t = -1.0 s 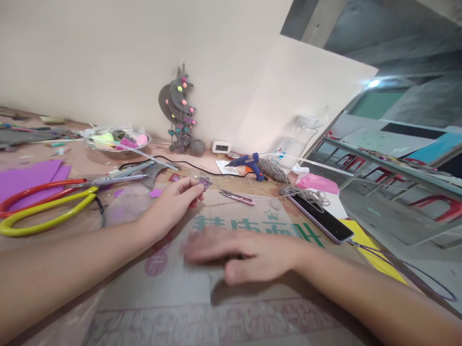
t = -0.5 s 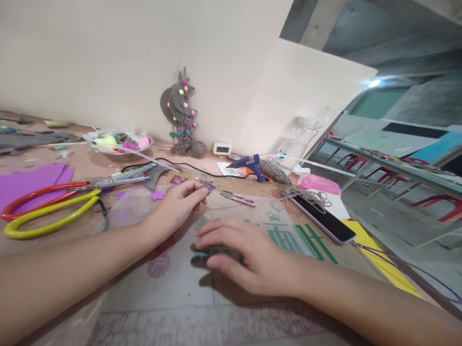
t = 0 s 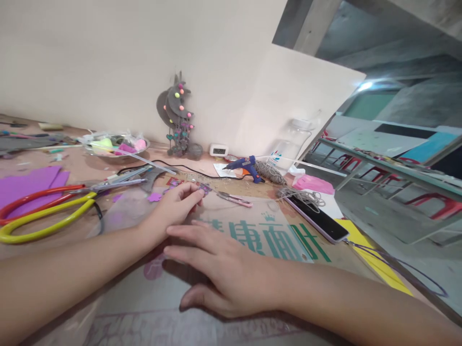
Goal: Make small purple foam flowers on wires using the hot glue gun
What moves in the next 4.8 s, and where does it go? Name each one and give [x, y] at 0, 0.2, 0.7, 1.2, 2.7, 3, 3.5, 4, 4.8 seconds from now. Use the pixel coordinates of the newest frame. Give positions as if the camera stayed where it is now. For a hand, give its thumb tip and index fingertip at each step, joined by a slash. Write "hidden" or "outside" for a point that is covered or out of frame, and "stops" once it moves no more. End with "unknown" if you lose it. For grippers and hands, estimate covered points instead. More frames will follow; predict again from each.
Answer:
right hand: [180, 315]/[165, 256] [180, 312]/[164, 258] [226, 218]/[229, 223] [232, 209]/[244, 204] [222, 259]/[227, 251] [231, 225]/[225, 225] [239, 208]/[236, 205] [267, 195]/[267, 197] [258, 202]/[270, 209]

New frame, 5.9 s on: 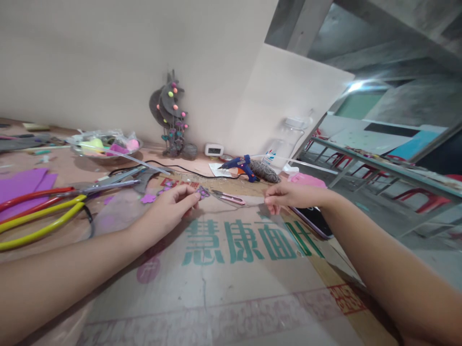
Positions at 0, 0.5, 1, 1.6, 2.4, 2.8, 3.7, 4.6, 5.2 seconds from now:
small purple foam flower with grey cord: [203, 192] [203, 193] [203, 193] [204, 194] [215, 208] [215, 209] [215, 210] [213, 203] [213, 208]
small pink thread snips: [230, 198] [230, 198] [230, 198] [230, 198] [230, 198] [230, 198] [230, 198] [225, 199] [241, 190]
left hand: [201, 194]/[196, 206] [202, 194]/[197, 206] [202, 195]/[196, 206] [203, 195]/[197, 207] [211, 211]/[210, 220] [210, 207]/[216, 201] [207, 199]/[206, 209] [209, 206]/[209, 210] [209, 209]/[209, 216]
right hand: [267, 203]/[273, 212] [258, 219]/[254, 214] unknown

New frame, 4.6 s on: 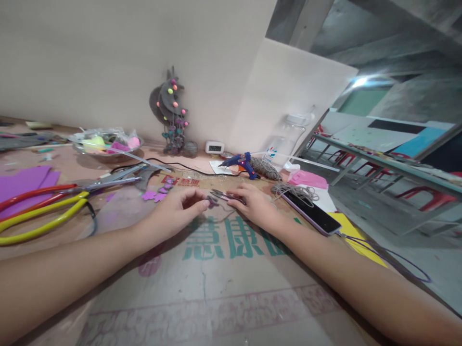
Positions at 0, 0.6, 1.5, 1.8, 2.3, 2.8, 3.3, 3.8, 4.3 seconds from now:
small purple foam flower with grey cord: [213, 200] [213, 205] [212, 208] stops
small pink thread snips: [224, 196] [240, 186] [225, 204] [224, 205] [224, 206] [224, 207] [226, 200] [223, 203] [221, 205]
right hand: [230, 200]/[227, 194] [245, 187]/[235, 183] [229, 207]/[221, 199] [228, 209]/[219, 201] [227, 209]/[219, 202] [227, 209]/[219, 203] [230, 205]/[222, 194] [228, 207]/[220, 198] [226, 210]/[218, 200]

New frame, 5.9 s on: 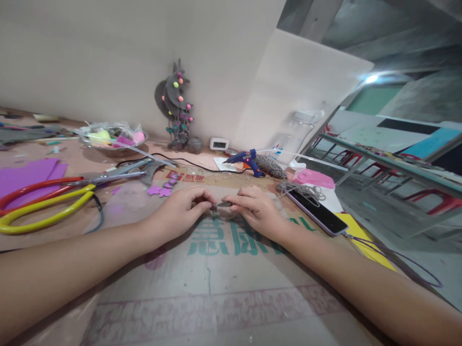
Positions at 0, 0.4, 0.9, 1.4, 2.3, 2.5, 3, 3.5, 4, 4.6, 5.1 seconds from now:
small purple foam flower with grey cord: [214, 207] [214, 207] [214, 207] [214, 207] [212, 203] [213, 203] [218, 207] [222, 213] [222, 212] [219, 202] [217, 198]
small pink thread snips: [227, 204] [227, 204] [226, 205] [226, 205] [235, 183] [234, 185] [231, 188] [237, 189] [237, 189] [233, 188] [245, 181]
left hand: [210, 202]/[215, 207] [209, 202]/[214, 207] [210, 202]/[215, 208] [210, 202]/[215, 207] [210, 198]/[216, 198] [209, 198]/[215, 203] [214, 202]/[214, 209] [216, 207]/[218, 213] [218, 209]/[226, 208] [214, 203]/[211, 211] [212, 199]/[210, 208]
right hand: [232, 206]/[224, 200] [233, 205]/[224, 199] [231, 207]/[223, 201] [232, 206]/[224, 201] [242, 192]/[232, 175] [244, 190]/[234, 175] [237, 193]/[229, 189] [222, 214]/[217, 219] [225, 209]/[228, 219] [238, 195]/[233, 188] [255, 183]/[245, 182]

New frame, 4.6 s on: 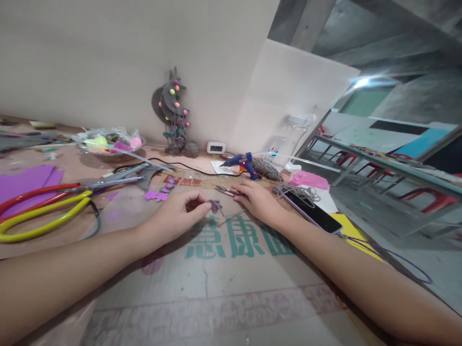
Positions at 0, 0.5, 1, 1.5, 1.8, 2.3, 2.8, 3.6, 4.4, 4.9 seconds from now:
small purple foam flower with grey cord: [215, 206] [213, 202] [213, 205] [214, 209] [207, 195] [207, 194] [213, 201] [213, 204] [211, 210] [211, 210]
small pink thread snips: [230, 191] [240, 184] [244, 221] [244, 200] [226, 209] [226, 196] [226, 200] stops
left hand: [210, 206]/[207, 215] [208, 202]/[206, 211] [208, 205]/[205, 213] [210, 207]/[206, 217] [204, 194]/[203, 202] [201, 193]/[199, 202] [207, 202]/[201, 212] [207, 200]/[202, 211] [208, 202]/[200, 214] [207, 203]/[200, 215]
right hand: [235, 198]/[230, 191] [250, 186]/[241, 185] [225, 212]/[225, 220] [234, 199]/[235, 193] [230, 214]/[226, 209] [232, 200]/[228, 201] [229, 206]/[226, 200] stops

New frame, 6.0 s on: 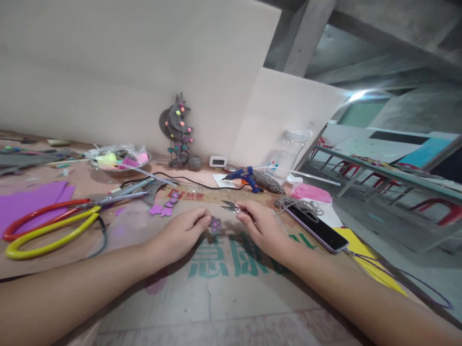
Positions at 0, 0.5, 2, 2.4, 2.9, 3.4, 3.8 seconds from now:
small pink thread snips: [233, 208] [241, 201] hidden [222, 234] stops
left hand: [211, 216]/[205, 229] [209, 213]/[209, 224] [216, 224]/[214, 232] [216, 222]/[218, 225] [216, 220]/[206, 234] [218, 224]/[210, 237] [216, 226]/[210, 237]
right hand: [237, 212]/[233, 207] [245, 208]/[238, 193] [223, 227]/[222, 232] [224, 223]/[224, 229] [227, 222]/[229, 224] [229, 230]/[227, 232] [230, 223]/[225, 218]

